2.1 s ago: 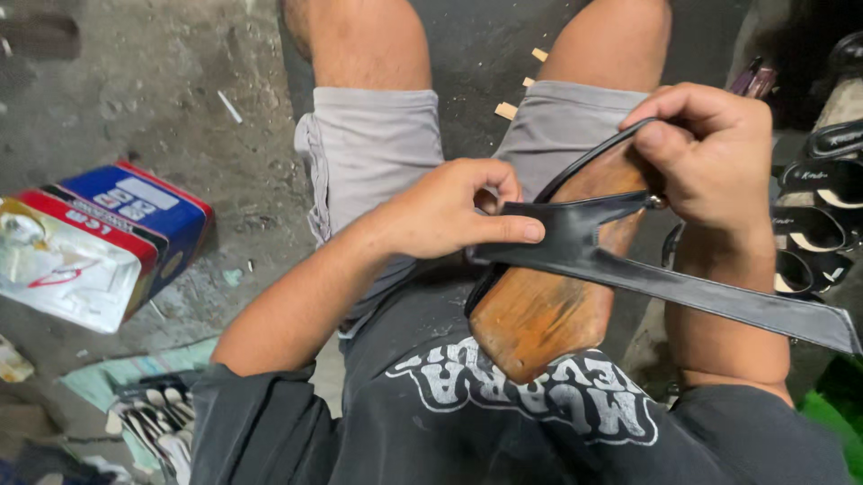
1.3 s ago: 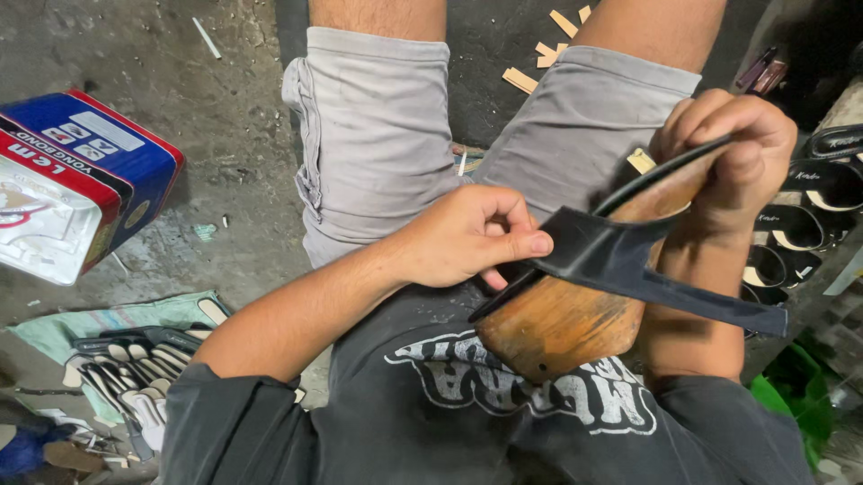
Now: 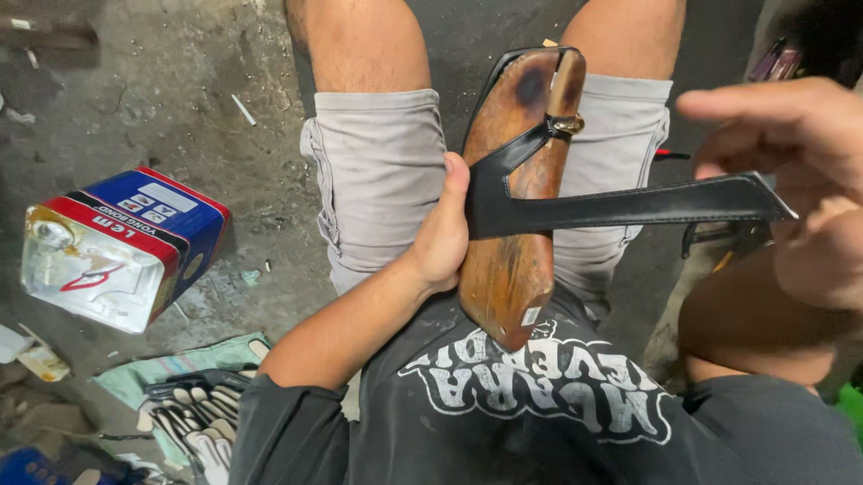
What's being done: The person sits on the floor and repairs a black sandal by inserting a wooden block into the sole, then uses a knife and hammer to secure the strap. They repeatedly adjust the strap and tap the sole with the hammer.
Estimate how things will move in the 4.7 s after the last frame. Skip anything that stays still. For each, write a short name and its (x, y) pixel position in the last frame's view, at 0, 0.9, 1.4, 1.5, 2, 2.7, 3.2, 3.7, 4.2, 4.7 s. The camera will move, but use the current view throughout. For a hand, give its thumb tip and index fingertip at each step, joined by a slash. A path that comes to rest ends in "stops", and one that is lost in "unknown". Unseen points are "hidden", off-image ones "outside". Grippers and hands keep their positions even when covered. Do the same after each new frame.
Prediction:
wooden shoe last: (519, 195) (435, 207) (430, 231) (431, 228) (482, 181) (561, 109) (597, 124) (563, 83) (558, 75) (550, 79)
black strap sandal: (499, 195) (464, 213) (465, 231) (480, 237) (475, 151) (569, 127) (604, 146) (581, 100) (548, 120) (547, 123)
red utility knife: (672, 155) (672, 155) (672, 155) (672, 155) (672, 155) (672, 155) (701, 151) (709, 111) (595, 170) (581, 175)
left hand: (449, 158)/(528, 172) (392, 160)/(466, 163) (410, 199)/(488, 159) (442, 206)/(466, 127) (492, 204)/(460, 132) (535, 154)/(569, 73) (581, 174)/(614, 79) (552, 126)/(557, 55) (541, 160)/(533, 145) (539, 159)/(530, 148)
right hand: (740, 168)/(690, 119) (502, 223)/(501, 213) (511, 288)/(487, 217) (510, 297)/(464, 225) (508, 217)/(496, 201) (552, 174)/(580, 162) (658, 99)/(662, 109) (694, 107)/(726, 101) (559, 179)/(558, 162) (552, 165)/(552, 154)

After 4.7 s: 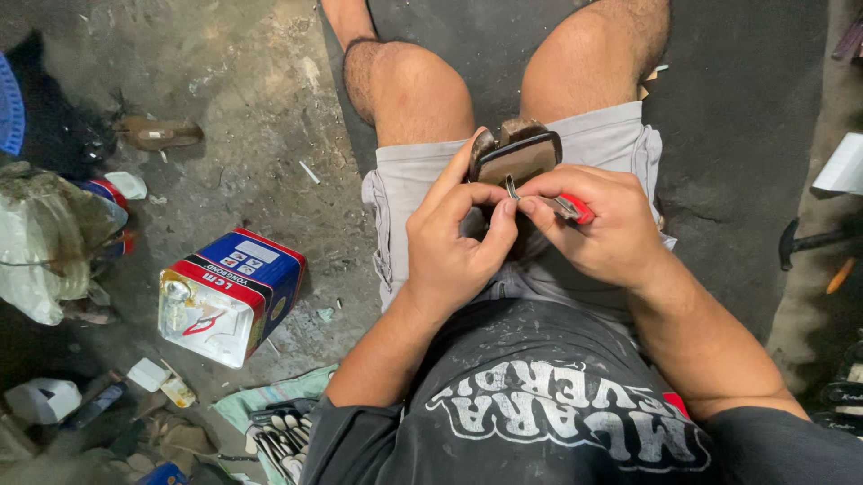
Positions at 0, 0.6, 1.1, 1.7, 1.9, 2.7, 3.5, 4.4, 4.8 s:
wooden shoe last: (510, 132) (508, 150) (485, 119) (494, 120) (498, 115) (509, 118) (509, 126) (512, 131) (520, 132)
black strap sandal: (516, 168) (514, 193) (497, 177) (510, 181) (510, 177) (518, 175) (520, 182) (523, 182) (528, 188)
red utility knife: (566, 207) (587, 213) (565, 168) (537, 238) (542, 239) (536, 228) (539, 243) (554, 230) (546, 253)
left hand: (510, 202)/(502, 193) (505, 243)/(490, 229) (482, 201)/(480, 194) (496, 209)/(488, 199) (497, 207)/(490, 196) (500, 209)/(493, 198) (506, 212)/(495, 200) stops
right hand: (529, 204)/(528, 194) (526, 226)/(527, 228) (515, 205)/(523, 177) (528, 266)/(530, 241) (533, 268)/(535, 240) (526, 253)/(529, 227) (525, 261)/(530, 240) (532, 261)/(526, 237) (530, 276)/(531, 264)

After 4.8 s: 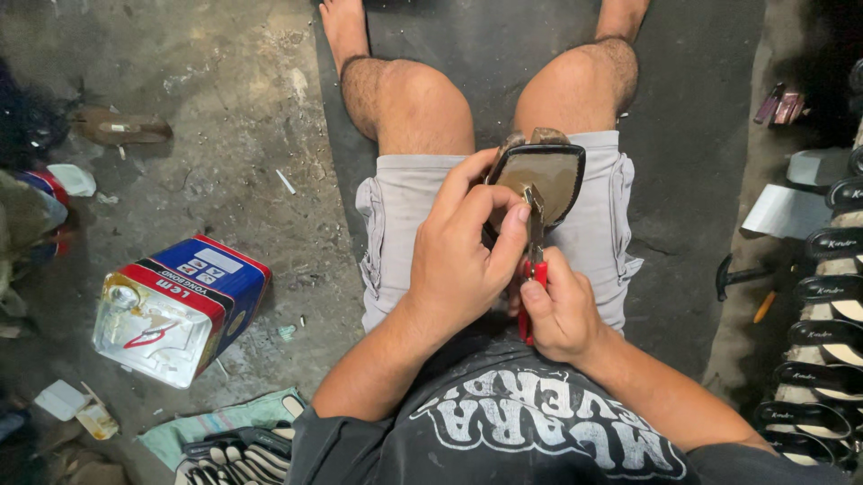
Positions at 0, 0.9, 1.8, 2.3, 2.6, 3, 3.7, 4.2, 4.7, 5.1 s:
wooden shoe last: (539, 137) (546, 143) (557, 144) (539, 138) (569, 153) (570, 152) (604, 136) (531, 194) (498, 185) (494, 179)
black strap sandal: (542, 189) (547, 190) (559, 188) (539, 191) (564, 195) (559, 195) (551, 200) (545, 220) (526, 209) (533, 205)
red utility knife: (535, 263) (542, 260) (546, 245) (541, 270) (659, 188) (657, 195) (678, 200) (619, 167) stops
wooden-handled hammer: hidden hidden hidden hidden hidden hidden (636, 259) (622, 263) (647, 230) (751, 349)
left hand: (523, 209)/(514, 202) (530, 217)/(523, 208) (531, 219)/(523, 214) (514, 209)/(510, 205) (536, 223)/(532, 215) (541, 221)/(524, 215) (555, 176)/(540, 153) (484, 269)/(508, 181) (459, 199)/(428, 175) (454, 191)/(434, 172)
right hand: (525, 280)/(523, 272) (531, 282)/(531, 270) (532, 266)/(534, 255) (530, 272)/(540, 264) (555, 242)/(622, 199) (558, 211)/(615, 193) (674, 183)/(668, 188) (594, 236)/(611, 235) (631, 232)/(660, 222) (620, 276)/(671, 233)

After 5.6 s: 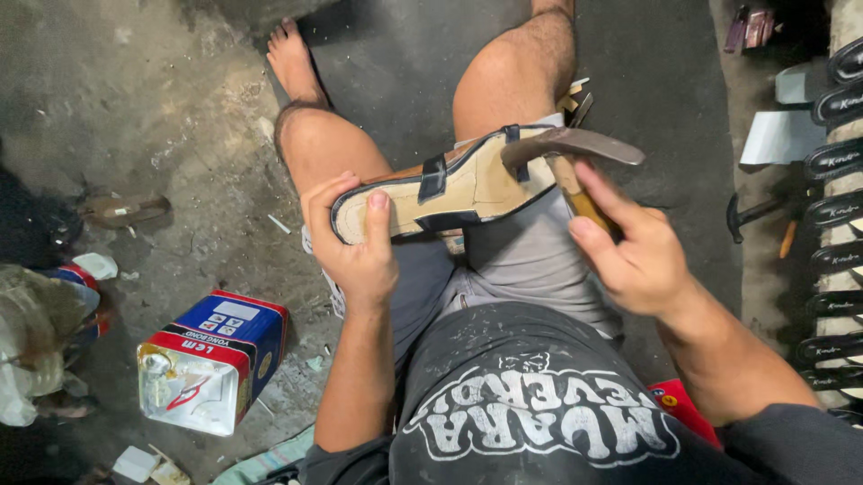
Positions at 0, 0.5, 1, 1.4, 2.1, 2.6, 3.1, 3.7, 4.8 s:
wooden shoe last: (411, 171) (395, 172) (380, 183) (383, 173) (403, 149) (404, 143) (420, 133) (410, 143) (513, 226)
black strap sandal: (456, 189) (449, 183) (430, 187) (432, 186) (435, 176) (440, 183) (451, 168) (450, 163) (490, 195)
wooden-handled hammer: (573, 175) (663, 268) (499, 216) (582, 282) (656, 164) (629, 176) stops
flat wooden strip: hidden hidden hidden hidden hidden hidden (615, 58) (460, 177) hidden
left hand: (378, 190)/(354, 181) (369, 194)/(346, 184) (361, 191)/(338, 180) (356, 181)/(338, 175) (356, 197)/(307, 172) (366, 175)/(313, 162) (369, 183)/(330, 158) (404, 183)/(348, 166) (397, 199)/(406, 140)
right hand: (598, 240)/(617, 193) (580, 277)/(573, 240) (513, 258)/(496, 222) (525, 279)/(516, 253) (629, 161)/(646, 137) (572, 90)/(572, 83) (625, 91)/(620, 92) (504, 156)/(502, 141) (501, 239)/(511, 171)

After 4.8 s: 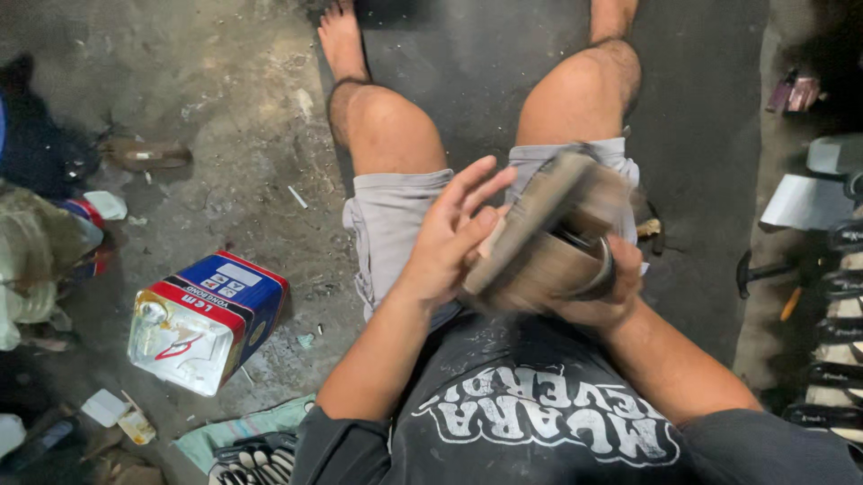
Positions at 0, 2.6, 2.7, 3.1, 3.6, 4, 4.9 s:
wooden shoe last: (560, 256) (572, 322) (572, 322) (572, 322) (519, 301) (532, 276) (493, 248)
black strap sandal: hidden hidden hidden (597, 162) (297, 160) (448, 157) (474, 234)
left hand: (453, 208)/(467, 154) (559, 227)/(555, 191) (559, 229)/(554, 191) (561, 204)/(621, 161) (372, 257)/(284, 97) (413, 261)/(430, 127) (426, 194)/(517, 189)

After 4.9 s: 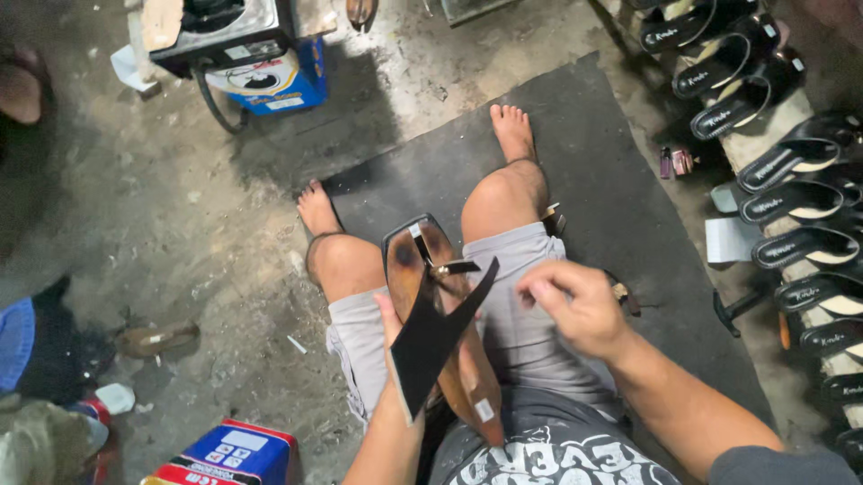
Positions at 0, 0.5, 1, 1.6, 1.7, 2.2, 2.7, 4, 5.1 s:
wooden shoe last: (442, 330) (465, 357) (462, 367) (435, 337) (435, 338) (443, 337) (413, 385) (518, 360) (518, 376)
black strap sandal: (425, 323) (450, 360) (445, 371) (432, 362) (433, 364) (437, 366) (429, 370) (514, 331) (532, 338)
left hand: (379, 298)/(450, 280) (398, 324)/(475, 323) (381, 312)/(433, 291) (435, 327)/(418, 267) (432, 330)/(418, 271) (418, 331)/(410, 281) (383, 360)/(365, 308) (474, 351)/(474, 368) (493, 381)/(483, 384)
right hand: (528, 286)/(515, 276) (479, 282)/(463, 256) (465, 285)/(459, 254) (471, 314)/(479, 291) (478, 302)/(481, 288) (473, 292)/(465, 290) (450, 305)/(443, 302) (514, 243)/(525, 251) (573, 266)/(560, 261)

